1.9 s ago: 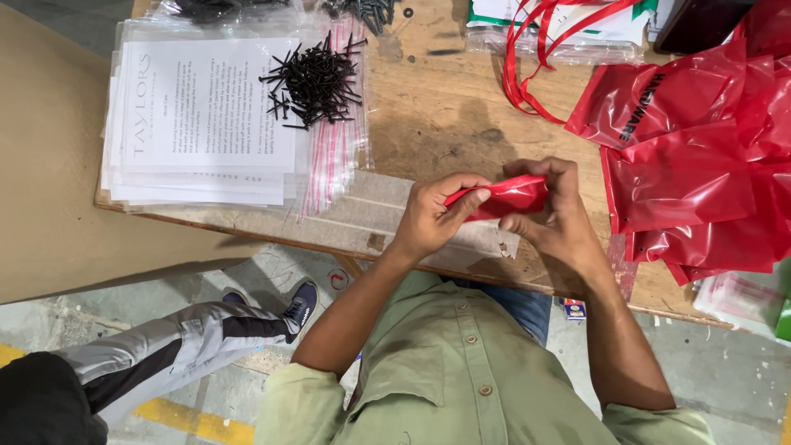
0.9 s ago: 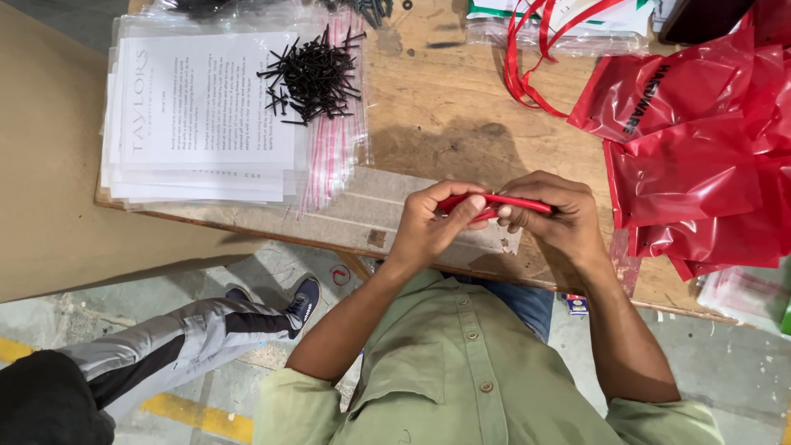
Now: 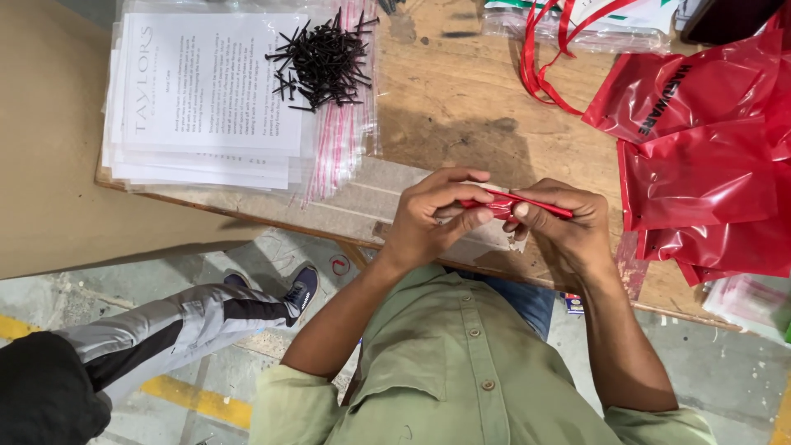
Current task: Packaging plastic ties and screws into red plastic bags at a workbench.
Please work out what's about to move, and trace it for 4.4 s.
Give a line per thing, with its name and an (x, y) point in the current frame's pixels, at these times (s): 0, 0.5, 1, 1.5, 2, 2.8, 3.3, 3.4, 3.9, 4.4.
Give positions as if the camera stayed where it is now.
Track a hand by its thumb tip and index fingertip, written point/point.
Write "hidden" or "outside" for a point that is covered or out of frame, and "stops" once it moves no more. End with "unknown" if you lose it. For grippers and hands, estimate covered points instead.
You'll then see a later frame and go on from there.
small folded red plastic bag: (509, 204) (497, 213) (462, 238) (265, 276) (275, 278) (413, 258) (488, 223) (485, 205) (489, 157) (470, 201)
long red ribbon: hidden hidden hidden hidden hidden (440, 286) (481, 192) (483, 179) (479, 182) (390, 193)
left hand: (489, 216)/(490, 194) (476, 215)/(470, 197) (444, 246)/(445, 230) (247, 285)/(234, 275) (256, 286)/(244, 272) (390, 255)/(391, 231) (471, 217)/(474, 186) (472, 200)/(472, 176) (459, 158)/(467, 146) (474, 198)/(477, 184)
right hand: (523, 207)/(515, 195) (513, 217)/(507, 201) (471, 226)/(471, 221) (366, 269)/(362, 223) (346, 243)/(345, 238) (457, 306)/(455, 298) (517, 192)/(514, 181) (529, 173)/(524, 166) (505, 210)/(498, 215) (479, 189)/(473, 182)

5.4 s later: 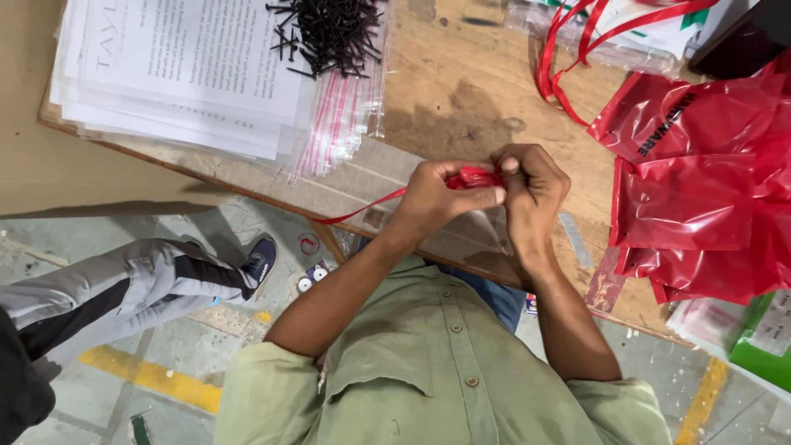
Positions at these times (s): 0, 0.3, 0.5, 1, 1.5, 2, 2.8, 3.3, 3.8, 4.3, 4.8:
small folded red plastic bag: (475, 180) (482, 175) (479, 167) (480, 189) (483, 207) (504, 203) (489, 180) (490, 181) (476, 173) (472, 174) (466, 174)
long red ribbon: (386, 199) (398, 186) (398, 179) (379, 195) (371, 203) (375, 211) (383, 224) (391, 229) (394, 230) (391, 225) (386, 237)
left hand: (494, 195)/(495, 176) (506, 198)/(496, 175) (489, 183)/(483, 174) (475, 179)/(469, 183) (474, 190)/(476, 187) (495, 186)/(502, 176) (497, 195)/(491, 193) (493, 192)/(489, 187) (486, 194)/(487, 183) (483, 199)/(483, 183) (478, 200)/(476, 190)
right hand: (507, 163)/(500, 165) (521, 145)/(509, 156) (520, 154)/(509, 162) (503, 182)/(502, 171) (518, 213)/(485, 199) (505, 235)/(492, 216) (486, 215)/(485, 195) (492, 224)/(489, 193) (504, 201)/(498, 186) (502, 177)/(497, 178) (497, 176)/(494, 175)

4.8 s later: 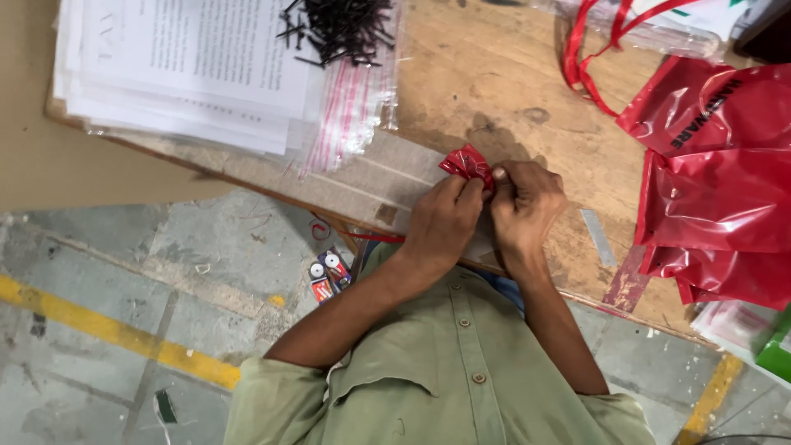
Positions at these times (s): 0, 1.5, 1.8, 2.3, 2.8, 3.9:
small folded red plastic bag: (470, 168) (498, 174) (504, 178) (500, 192) (496, 180) (489, 169)
long red ribbon: (386, 237) (390, 228) (394, 236) (363, 255) (435, 208) (453, 206)
left hand: (482, 196)/(480, 185) (497, 182)/(494, 167) (501, 181)/(501, 171) (495, 191)/(502, 177) (484, 170)/(490, 171) (486, 161)/(490, 169)
right hand: (502, 170)/(500, 169) (513, 161)/(501, 149) (512, 160)/(502, 151) (506, 169)/(487, 152) (498, 209)/(508, 154) (516, 172)/(517, 164)

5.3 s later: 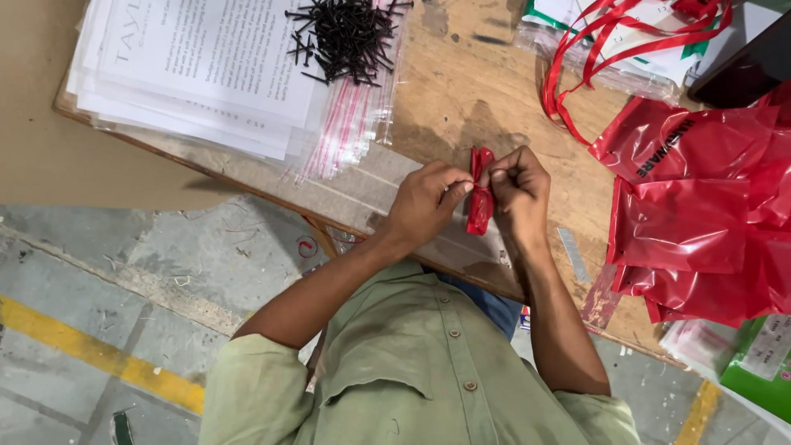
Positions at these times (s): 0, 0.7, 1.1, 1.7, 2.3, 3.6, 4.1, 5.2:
small folded red plastic bag: (480, 190) (480, 195) (480, 194) (479, 167) (486, 163) (487, 162) (485, 181) (492, 181)
long red ribbon: (477, 187) (362, 232) (363, 232) (432, 235) (370, 218) (356, 235) (349, 245) (424, 221)
right hand: (496, 171)/(497, 172) (500, 187)/(507, 183) (502, 189)/(511, 183) (491, 191)/(491, 188) (494, 180)/(489, 187) (481, 189)/(492, 173) (481, 195)/(483, 171) (494, 192)/(499, 175)

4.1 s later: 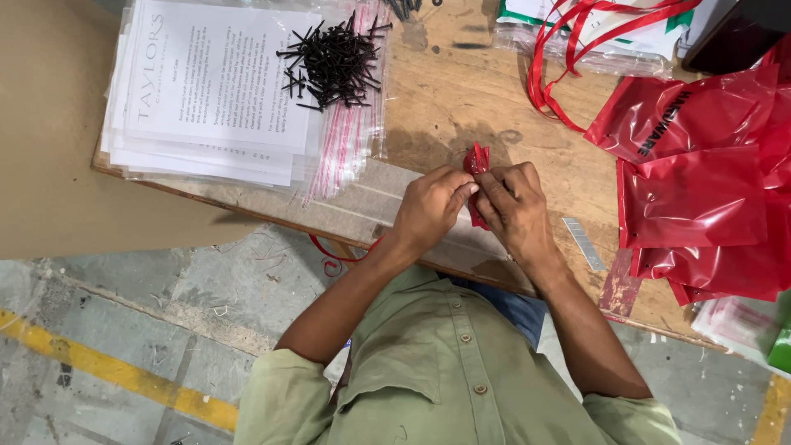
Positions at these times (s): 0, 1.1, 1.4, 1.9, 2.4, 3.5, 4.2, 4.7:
small folded red plastic bag: (477, 182) (494, 176) (494, 166) (489, 171) (487, 89) (532, 87) stops
long red ribbon: (358, 257) (430, 228) (332, 243) (327, 241) (470, 157) (473, 206) (483, 230) (487, 272)
silver cutter blade: (583, 244) (583, 244) (583, 244) (583, 244) hidden (588, 242) (499, 259) (470, 272)
left hand: (474, 186)/(471, 181) (477, 178)/(480, 179) (478, 183)/(479, 179) (469, 186)/(470, 179) (444, 207)/(447, 202) (452, 260)/(450, 246) (473, 296)/(474, 278) (455, 309)/(433, 277)
right hand: (480, 195)/(478, 173) (493, 191)/(495, 175) (497, 187)/(502, 173) (496, 184)/(504, 169) (508, 113)/(504, 84) (571, 292)/(608, 254) (519, 272)/(518, 262) (489, 289)/(482, 280)

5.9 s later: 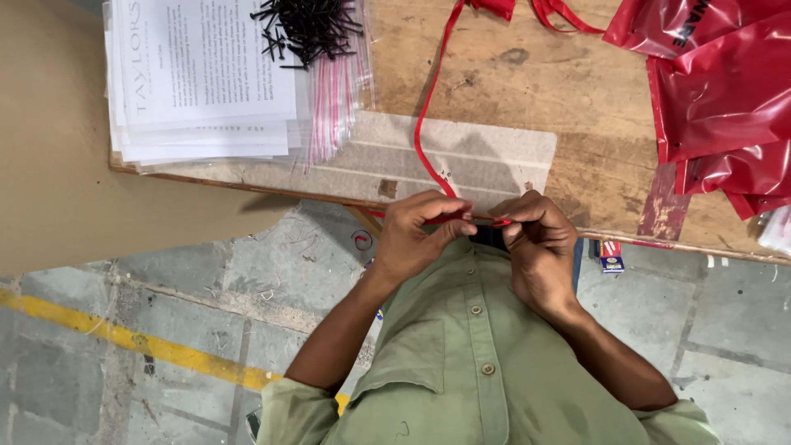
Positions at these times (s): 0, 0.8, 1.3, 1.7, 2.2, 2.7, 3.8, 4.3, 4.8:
small folded red plastic bag: (491, 6) (491, 6) (491, 6) (491, 6) (491, 6) outside hidden hidden hidden
long red ribbon: (442, 185) (476, 213) (477, 217) (450, 213) (360, 268) (373, 254) (385, 252) (391, 272) (343, 252)
silver cutter blade: (484, 221) (492, 206) (487, 210) (602, 178) (541, 162) hidden (560, 169) (576, 176) (620, 169)
left hand: (475, 230)/(470, 204) (482, 217)/(471, 215) (477, 224)/(463, 219) (450, 223)/(445, 213) (374, 283)/(372, 224) (379, 266)/(375, 212) (381, 255)/(378, 251) (390, 276)/(387, 274) (383, 280)/(382, 278)
right hand: (502, 224)/(509, 226) (509, 213)/(520, 212) (518, 210)/(528, 214) (629, 188)/(632, 191) (567, 172)/(572, 157) (499, 12)/outside outside (567, 236)/(595, 187) (585, 217)/(619, 173)

